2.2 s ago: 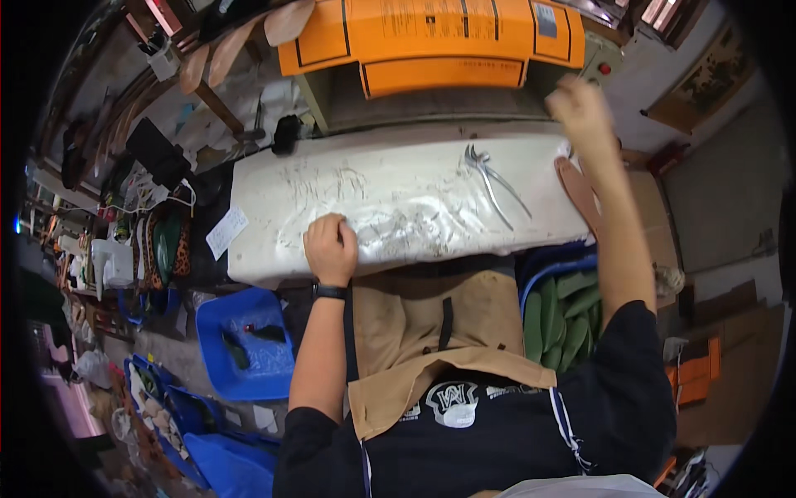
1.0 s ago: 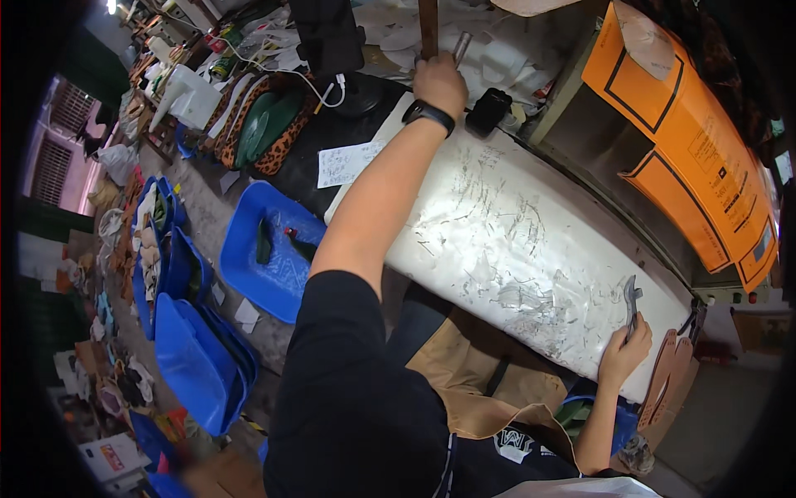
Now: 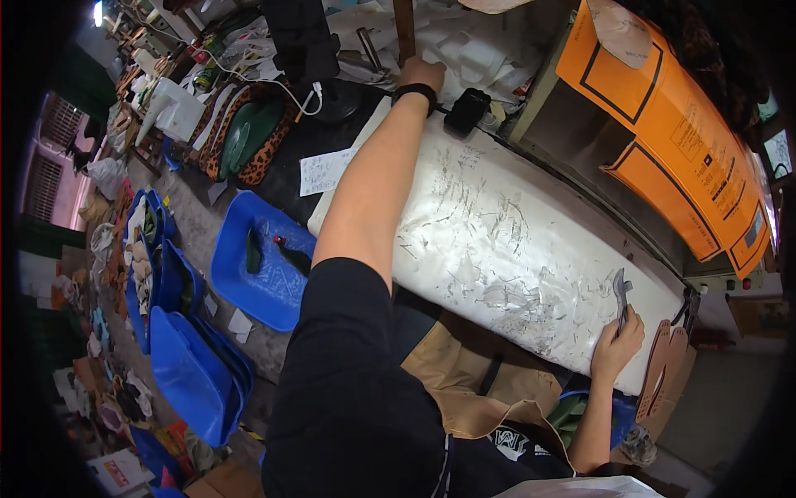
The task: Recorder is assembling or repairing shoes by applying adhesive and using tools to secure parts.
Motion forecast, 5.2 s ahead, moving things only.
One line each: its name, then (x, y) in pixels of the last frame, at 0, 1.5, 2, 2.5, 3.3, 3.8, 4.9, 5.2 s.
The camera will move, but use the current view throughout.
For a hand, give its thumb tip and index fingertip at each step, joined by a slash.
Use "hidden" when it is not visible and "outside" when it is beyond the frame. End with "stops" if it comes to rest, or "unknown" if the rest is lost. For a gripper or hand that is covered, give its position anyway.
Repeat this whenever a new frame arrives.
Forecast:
few white fabric cutouts: hidden (552, 274) (574, 267) (558, 264) (563, 270) (526, 268) stops
left hand: (440, 68)/(422, 72) (533, 263)/(535, 270) (524, 234)/(518, 236) (531, 239)/(523, 239) (545, 258)/(538, 262) (508, 186)/(502, 175) (374, 181)/(449, 175) (349, 158)/(412, 142)
right hand: (615, 326)/(628, 307) (565, 286)/(556, 277) (595, 280)/(586, 266) (581, 276)/(573, 263) (581, 278)/(579, 263) (577, 268)/(594, 249) (560, 297)/(564, 284) (564, 298)/(569, 285)

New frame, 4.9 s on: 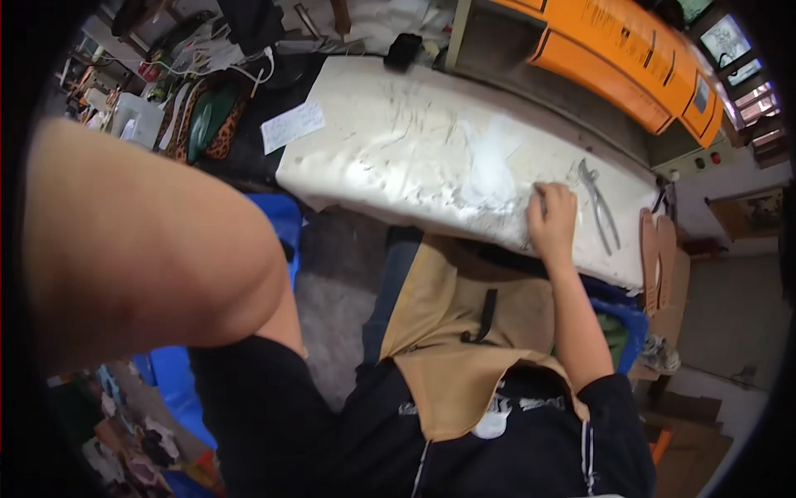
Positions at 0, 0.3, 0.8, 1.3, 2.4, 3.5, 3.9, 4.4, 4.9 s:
stack of white fabric cutouts: hidden hidden hidden hidden (359, 17) (444, 117) (443, 127) (458, 120) (437, 115)
left hand: (322, 62)/(379, 37) (300, 63)/(348, 30) (366, 24)/(379, 19) outside (369, 13)/(371, 11) (461, 120)/(461, 121) (460, 124)/(458, 131) (470, 120)/(471, 127) (452, 110)/(456, 113)
right hand: (534, 194)/(535, 181) (538, 193)/(539, 179) (540, 208)/(541, 189) (541, 216)/(543, 195) (534, 203)/(536, 187) (519, 128)/(508, 126) (513, 135)/(503, 137) (501, 121)/(504, 127) (511, 134)/(528, 137)

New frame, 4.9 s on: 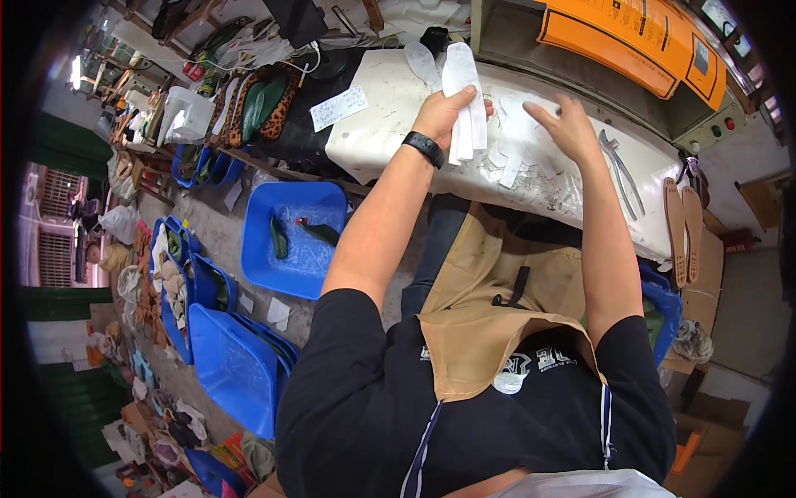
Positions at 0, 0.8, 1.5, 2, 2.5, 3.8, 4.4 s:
stack of white fabric cutouts: (464, 102) (484, 111) (481, 111) (480, 114) (480, 121) (512, 127) (512, 127)
left hand: (473, 92)/(478, 96) (491, 96)/(495, 102) (483, 94)/(492, 103) (487, 93)/(494, 101) (487, 96)/(496, 102) (419, 64)/(409, 72) outside
right hand: (527, 111)/(545, 116) (521, 101)/(517, 103) (527, 100)/(532, 99) (526, 101)/(525, 103) (531, 103)/(534, 109) (460, 92)/(466, 72) (567, 173)/(571, 151)

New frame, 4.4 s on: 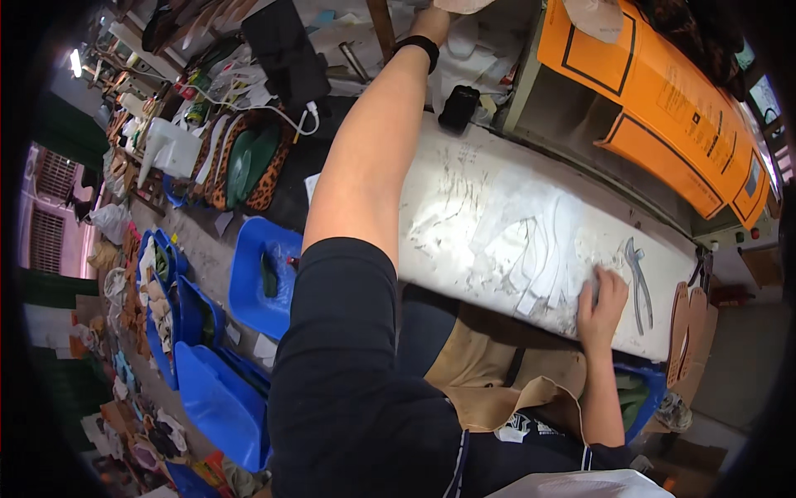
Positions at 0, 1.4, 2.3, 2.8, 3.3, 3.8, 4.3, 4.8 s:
bundle of white fabric cutouts: hidden hidden (571, 242) (514, 238) (493, 240) (499, 235) stops
left hand: (452, 7)/outside (436, 15)/(433, 11) (449, 87)/(418, 71) (526, 229)/(531, 230) (507, 232)/(506, 234) (502, 219)/(502, 220) stops
right hand: (587, 285)/(597, 262) (584, 289)/(592, 271) (564, 258)/(555, 249) (545, 250)/(534, 256) (551, 221)/(552, 215) (541, 220)/(538, 209) (532, 232)/(534, 216) (534, 229)/(536, 217)

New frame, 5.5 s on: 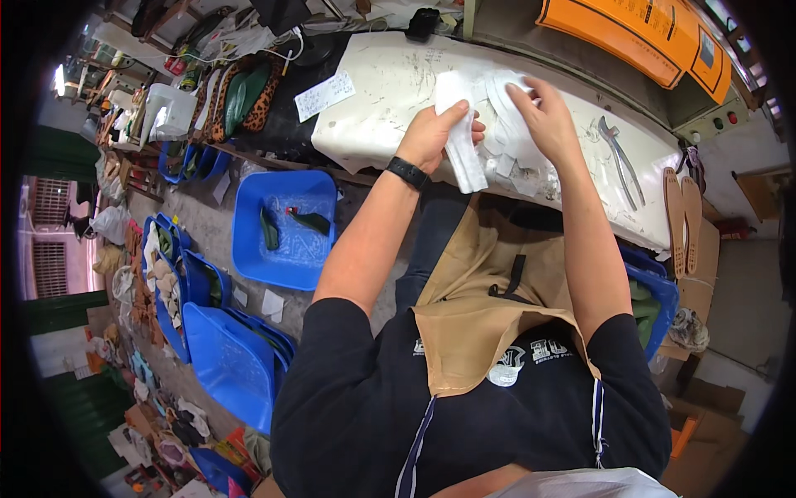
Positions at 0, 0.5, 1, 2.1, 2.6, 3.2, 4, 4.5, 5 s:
pair of brown insoles: (682, 222) (682, 222) (682, 222) (682, 222) (682, 222) (682, 222) (682, 222) (682, 222) (697, 200)
bundle of white fabric cutouts: (459, 129) (463, 126) (474, 120) (514, 119) (516, 119) (496, 104) stops
left hand: (463, 97)/(473, 108) (460, 94)/(474, 111) (467, 85)/(481, 99) (518, 179)/(518, 173) (421, 33)/(415, 22) (442, 105)/(434, 98) (469, 126)/(458, 105) (392, 186)/(393, 175) (421, 192)/(423, 186)
right hand: (507, 99)/(517, 94) (504, 100)/(514, 102) (517, 96)/(519, 102) (540, 108)/(541, 105) (560, 129)/(561, 121) (514, 95)/(524, 82) (586, 141)/(599, 129) (639, 172)/(646, 162) (680, 226)/(693, 214)

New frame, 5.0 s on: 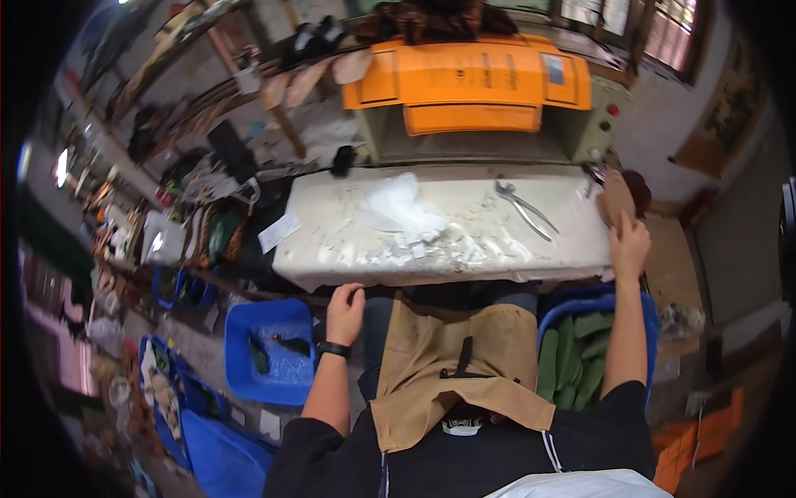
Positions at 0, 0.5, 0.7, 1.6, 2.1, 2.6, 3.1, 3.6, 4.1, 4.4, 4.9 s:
pair of brown insoles: (617, 203) (613, 210) (610, 209) (607, 189) (609, 189) (613, 218) (614, 221) (615, 225) stops
left hand: (362, 293)/(363, 288) (351, 322)/(351, 318) (352, 328)/(352, 322) (364, 325)/(364, 320) (366, 321)/(366, 316) (369, 321)/(369, 317) (362, 282)/(363, 276) (340, 267)/(343, 264) (349, 263)/(352, 260) (340, 267)/(343, 264) (344, 270)/(348, 268)
right hand: (614, 236)/(621, 217) (612, 231)/(618, 213) (611, 237)/(617, 218) (610, 229)/(619, 203) (612, 232)/(619, 206) (612, 241)/(618, 227) (575, 166)/(577, 140) (550, 185)/(548, 163) (544, 204)/(541, 185) (542, 218)/(540, 201) (542, 220)/(540, 203)

